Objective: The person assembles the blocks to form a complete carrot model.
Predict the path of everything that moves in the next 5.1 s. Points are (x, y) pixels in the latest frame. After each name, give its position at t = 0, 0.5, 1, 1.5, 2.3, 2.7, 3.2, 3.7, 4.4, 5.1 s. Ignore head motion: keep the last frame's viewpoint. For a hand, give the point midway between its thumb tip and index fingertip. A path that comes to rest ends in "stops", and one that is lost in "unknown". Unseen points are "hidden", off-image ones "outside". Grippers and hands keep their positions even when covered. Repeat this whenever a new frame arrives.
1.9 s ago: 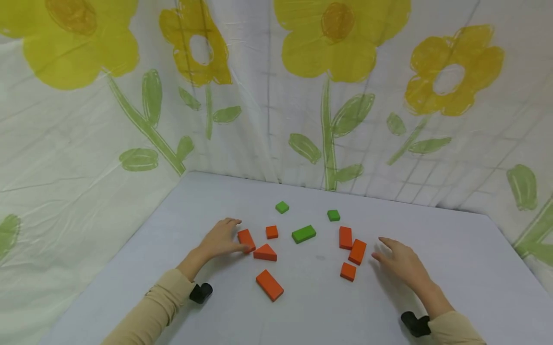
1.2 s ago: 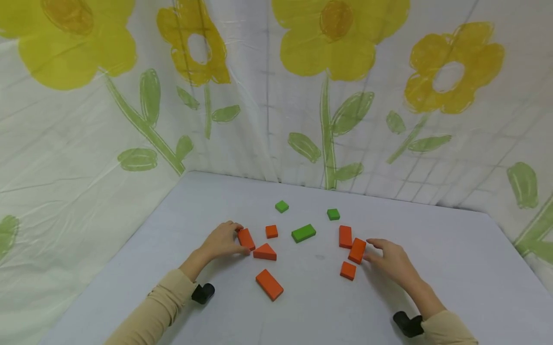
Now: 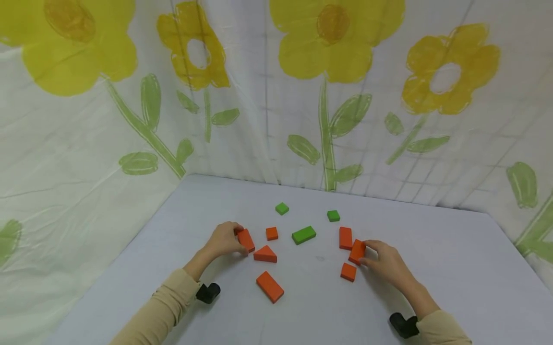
orange rectangular block: (246, 241) (268, 237) (300, 261) (303, 268) stops
orange rectangular block: (358, 251) (357, 251) (358, 251) (358, 252) (357, 251) (358, 251) (341, 255) (322, 269) (316, 271) (316, 270)
left hand: (241, 242) (264, 238) (297, 262) (300, 269) (301, 266) stops
right hand: (358, 253) (358, 254) (356, 254) (355, 255) (354, 253) (356, 253) (338, 257) (319, 270) (312, 270) (271, 290)

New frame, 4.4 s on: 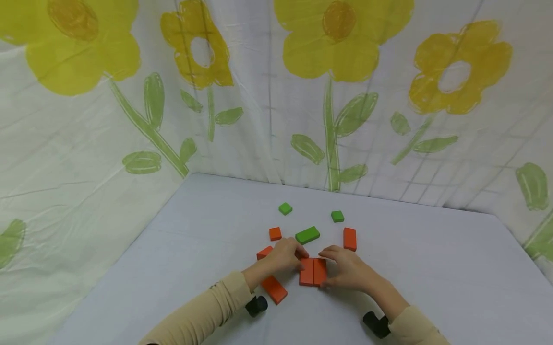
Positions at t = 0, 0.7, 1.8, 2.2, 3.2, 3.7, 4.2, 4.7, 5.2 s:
orange rectangular block: (275, 289) (274, 291) (335, 267) (335, 273) stops
small orange square block: (352, 273) (352, 273) (352, 273) (352, 273) (350, 271) (350, 275) (347, 278) (315, 300) (314, 297)
right hand: (316, 272) (275, 291) (330, 271) (331, 275) (344, 268) (349, 275) (346, 283) (316, 302) (315, 298)

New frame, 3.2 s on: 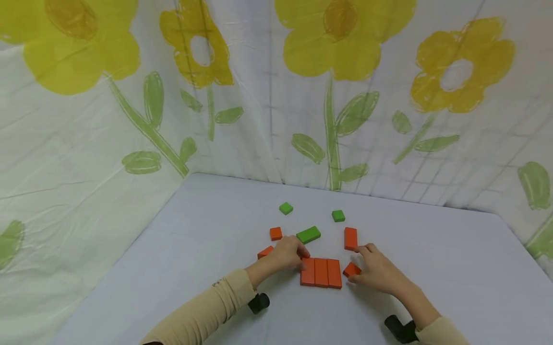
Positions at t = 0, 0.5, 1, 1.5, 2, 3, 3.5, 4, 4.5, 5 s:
small orange square block: (352, 271) (351, 274) (348, 278) (316, 300) (315, 297) stops
small orange square block: (276, 233) (276, 233) (276, 233) (276, 233) (276, 233) (276, 233) (276, 233) (275, 234) (287, 225) (331, 242)
right hand: (346, 268) (350, 275) (348, 283) (317, 302) (316, 299) (315, 265) (287, 232) (274, 238) (284, 228) (329, 249)

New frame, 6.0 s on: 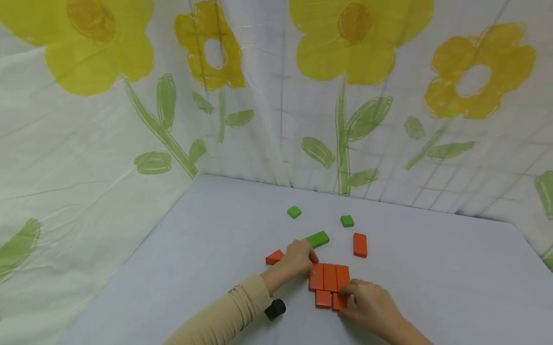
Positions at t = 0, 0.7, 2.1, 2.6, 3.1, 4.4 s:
orange rectangular block: (359, 244) (359, 244) (356, 249) (335, 302) (332, 323) (331, 316)
right hand: (336, 306) (339, 293) (358, 256) (337, 307) (332, 328) (315, 253)

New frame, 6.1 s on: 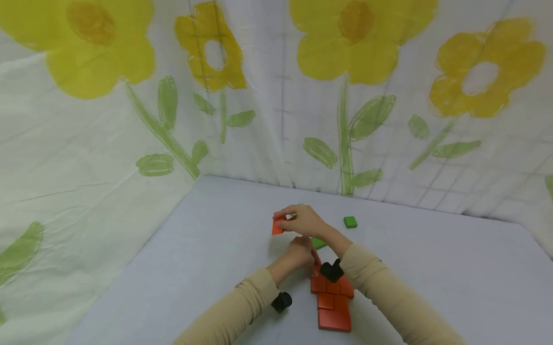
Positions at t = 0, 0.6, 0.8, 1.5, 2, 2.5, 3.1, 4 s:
orange triangular block: (278, 225) (331, 251) (343, 278) (334, 341) (335, 341) (335, 335) stops
right hand: (273, 224) (326, 252) (337, 281) (330, 344) outside (331, 341) (331, 339) (338, 249)

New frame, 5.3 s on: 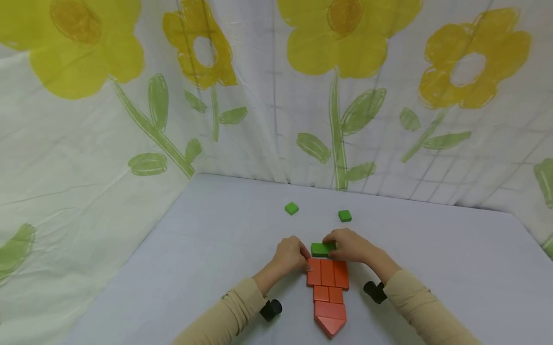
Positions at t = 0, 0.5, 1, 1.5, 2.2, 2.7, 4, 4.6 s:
small green square block: (345, 216) (345, 216) (345, 216) (339, 218) (332, 232) (334, 242) hidden hidden
small green square block: (291, 208) (291, 208) (291, 208) (291, 208) (291, 208) (291, 208) (289, 211) (298, 218)
right hand: (323, 250) (323, 251) (344, 218) (343, 219) (332, 231) (332, 242) (289, 211) (295, 220)

